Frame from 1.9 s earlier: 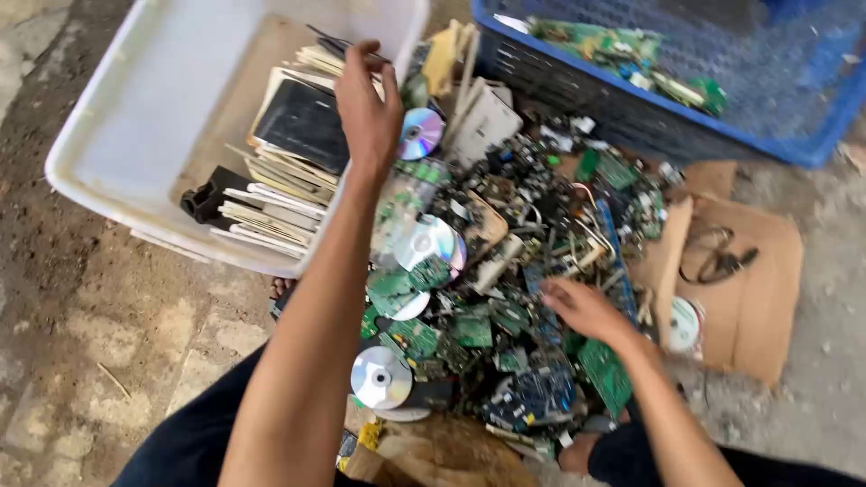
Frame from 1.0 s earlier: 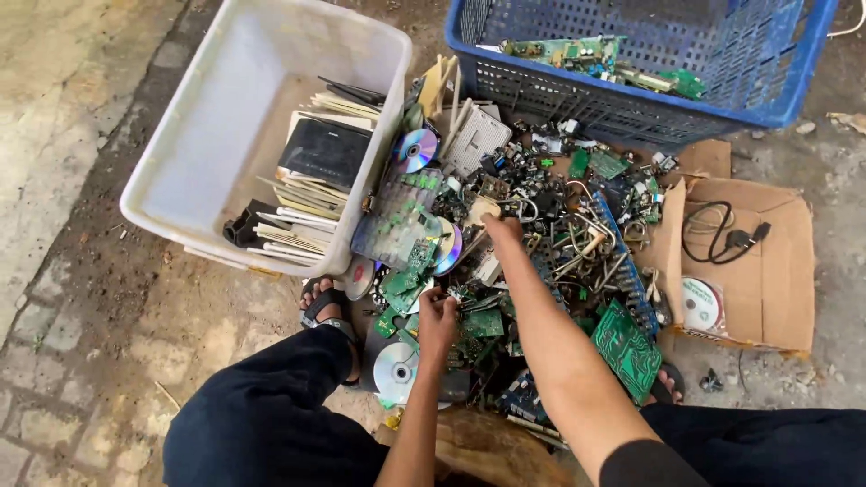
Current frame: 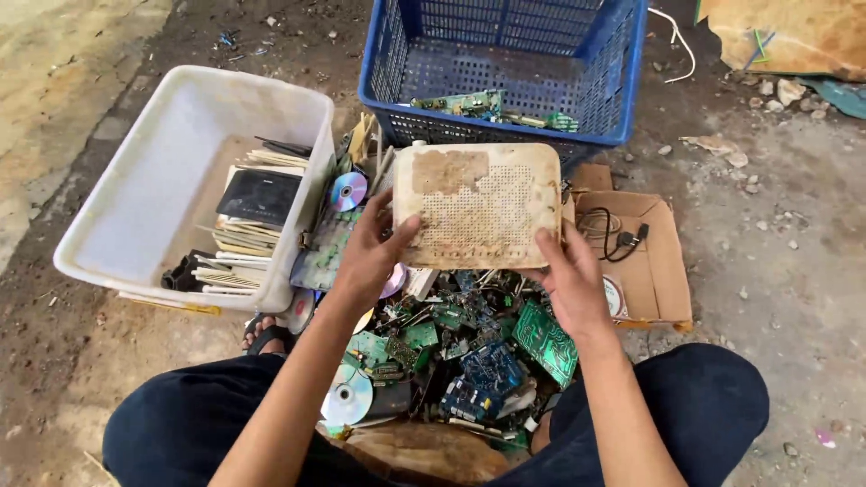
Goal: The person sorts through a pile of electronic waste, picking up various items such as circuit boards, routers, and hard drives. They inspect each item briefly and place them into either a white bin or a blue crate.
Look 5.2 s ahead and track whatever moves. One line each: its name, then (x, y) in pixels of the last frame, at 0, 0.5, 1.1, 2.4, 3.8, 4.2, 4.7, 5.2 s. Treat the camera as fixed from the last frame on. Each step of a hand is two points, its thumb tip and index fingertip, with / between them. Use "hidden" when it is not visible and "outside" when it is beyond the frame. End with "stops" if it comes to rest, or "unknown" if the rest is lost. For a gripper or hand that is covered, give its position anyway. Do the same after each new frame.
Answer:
stained beige router: (476, 206) (468, 215) (477, 217) (236, 167) (251, 181) stops
white vented router: (422, 280) (422, 280) (422, 280) (422, 280) (422, 280) (425, 252) (476, 209) (486, 190)
left hand: (418, 219)/(398, 188) (401, 217)/(392, 188) (411, 225)/(398, 181) (176, 163)/(189, 167) (352, 191)/(342, 185) (351, 285)/(345, 283) (428, 223)/(410, 202) (423, 204)/(425, 171)
right hand: (537, 228)/(538, 210) (522, 235)/(524, 214) (520, 248)/(542, 218) (469, 281)/(458, 286) (434, 280)/(435, 290) (425, 260)/(447, 264) (509, 219)/(536, 214) (535, 215)/(544, 202)

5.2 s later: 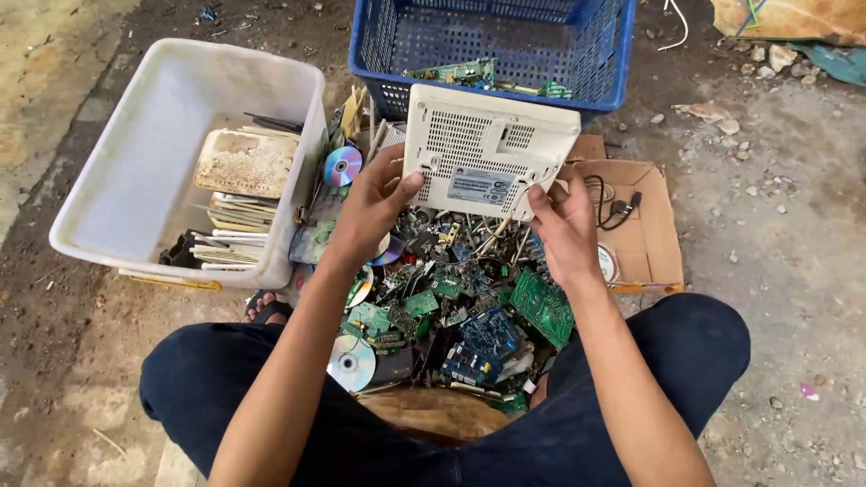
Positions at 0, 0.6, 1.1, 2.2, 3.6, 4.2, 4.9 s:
white vented router: (487, 153) (492, 160) (473, 166) (469, 176) (244, 158) stops
left hand: (423, 175)/(423, 142) (418, 181)/(413, 146) (413, 179)/(392, 132) (412, 179)/(399, 138) (345, 277)/(350, 267) (396, 241)/(397, 216) (436, 205)/(443, 181)
right hand: (533, 182)/(541, 170) (544, 189)/(563, 164) (542, 195)/(562, 150) (515, 205)/(535, 163) (269, 204)/(268, 168) (462, 255)/(462, 246) (465, 262)/(479, 254)

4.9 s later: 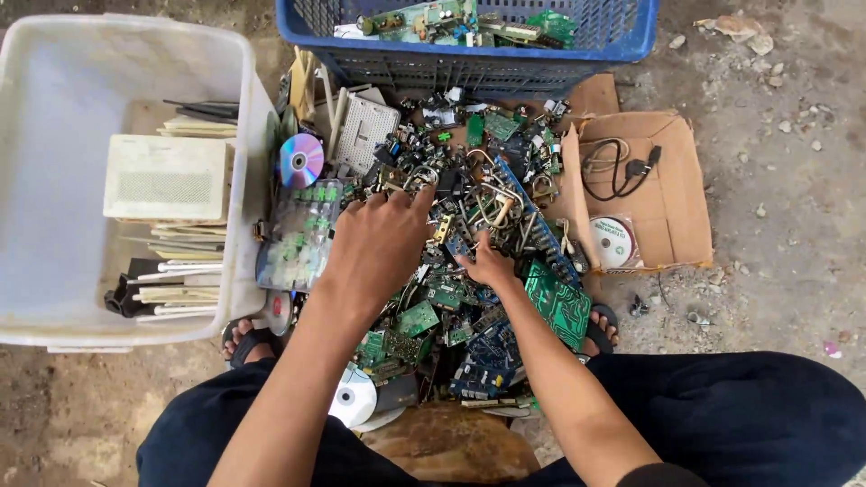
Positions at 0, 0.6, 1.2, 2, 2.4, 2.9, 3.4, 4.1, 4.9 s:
long blue circuit board with knobs: (461, 250) (460, 239) (457, 229) (426, 206) (490, 194) (495, 199) (499, 193) (528, 203) (468, 208)
left hand: (421, 234)/(425, 199) (394, 241)/(396, 211) (411, 205)/(363, 191) (372, 201)/(357, 173) (302, 184)/(328, 168) (303, 189)/(335, 176) (289, 183)/(321, 168) (304, 209)/(316, 152) (270, 217)/(304, 214)
right hand: (461, 255)/(475, 242) (449, 235)/(470, 237) (492, 298)/(506, 258) (498, 258)/(528, 236) (646, 210)/(641, 196) (676, 214)/(666, 218) (699, 223)/(659, 216) (758, 248)/(784, 172) (648, 222)/(629, 202)

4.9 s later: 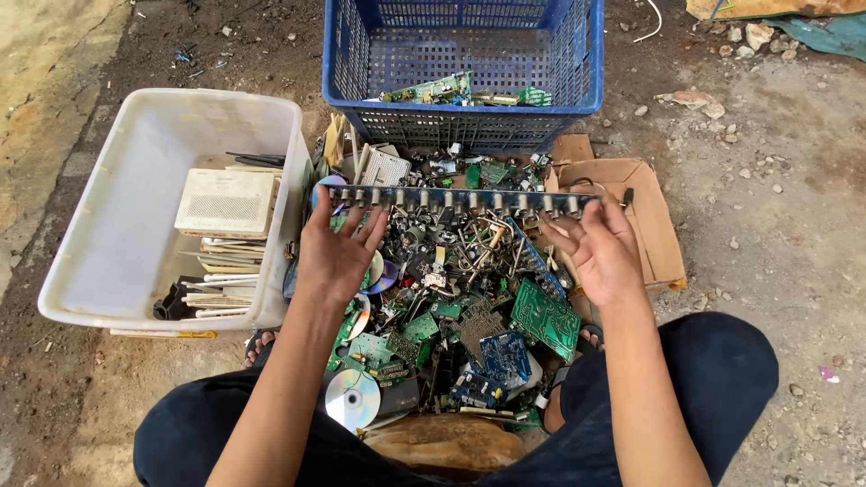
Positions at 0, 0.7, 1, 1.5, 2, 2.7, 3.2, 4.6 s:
long blue circuit board with knobs: (457, 199) (473, 88) (474, 103) stops
long blue circuit board with knobs: (536, 257) (536, 257) (536, 257) (512, 231) (514, 223) (411, 159) (422, 185) (470, 170)
left hand: (315, 186)/(334, 207) (391, 163)/(399, 166) (367, 183)/(381, 183) (353, 176)/(366, 175) (349, 181)/(359, 183) (356, 152)/(348, 127) (358, 170)/(360, 150) (347, 176)/(342, 160)
right hand: (592, 204)/(579, 193) (550, 74)/(557, 81) (551, 104)/(547, 94) (516, 252)/(525, 239) (542, 254)/(541, 255) (496, 190)/(486, 177) (487, 203)/(483, 184) (588, 168)/(580, 176)

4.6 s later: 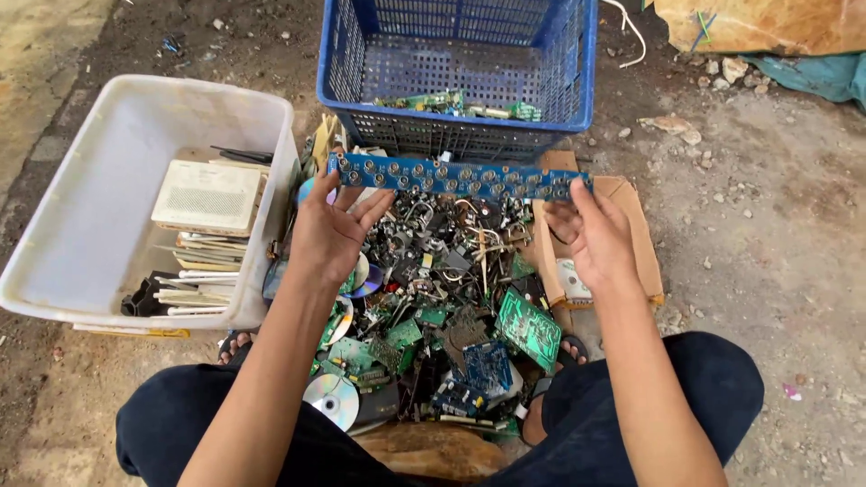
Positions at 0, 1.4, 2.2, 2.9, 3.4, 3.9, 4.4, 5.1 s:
long blue circuit board with knobs: (460, 179) (458, 173) (472, 121) (474, 111) stops
black power adapter: (436, 228) (436, 228) (436, 228) (436, 228) (436, 234) (457, 167) (484, 194) (445, 223)
left hand: (334, 177)/(329, 162) (306, 164)/(324, 139) (359, 145)/(365, 154) (371, 193)/(382, 198) (366, 191)/(374, 193) (381, 182)/(382, 188) (455, 212)/(453, 181) (424, 194)/(448, 207)
right hand: (576, 182)/(567, 191) (611, 178)/(599, 145) (567, 126)/(566, 126) (565, 114)/(565, 95) (425, 246)/(441, 229) (453, 179)/(465, 160) (485, 234)/(494, 169) (462, 248)/(471, 205)

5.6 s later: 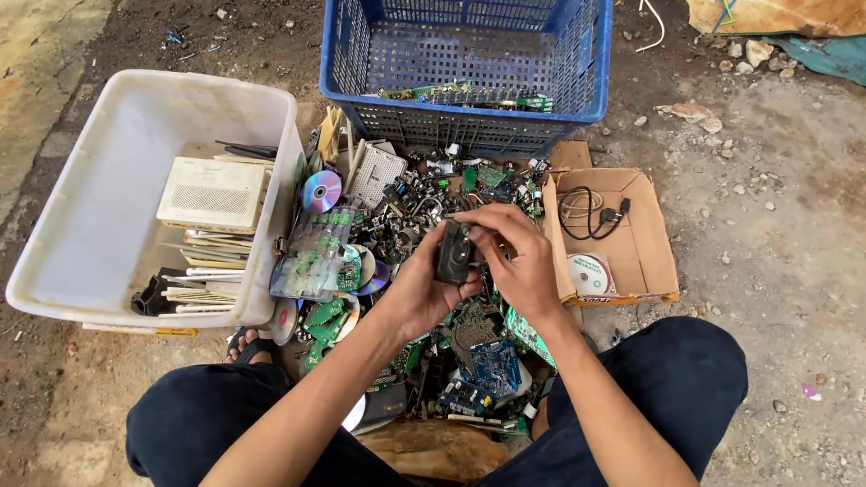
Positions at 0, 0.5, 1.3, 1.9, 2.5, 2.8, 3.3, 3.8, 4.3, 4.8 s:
black power adapter: (455, 252) (463, 259) (465, 236) (621, 225) (598, 200) stops
green rectangular circuit board: (532, 272) (532, 272) (532, 272) (532, 272) (532, 272) (532, 272) (525, 281) (463, 244) (453, 236) (466, 209)
left hand: (444, 218)/(474, 245) (454, 226)/(473, 252) (458, 210)/(456, 194) (466, 296)/(440, 258) (457, 307)/(440, 264) (429, 334)/(442, 292) (404, 347)/(413, 302) (410, 269)/(394, 245) (418, 229)/(419, 220) (412, 216)/(416, 205)
right hand: (475, 230)/(461, 214) (480, 218)/(475, 215) (469, 245)/(469, 209) (621, 225)/(633, 221) (586, 221)/(586, 212) (535, 276)/(531, 270) (516, 272)/(522, 270) (469, 212)/(481, 210) (513, 217)/(517, 219) (541, 214)/(522, 207)

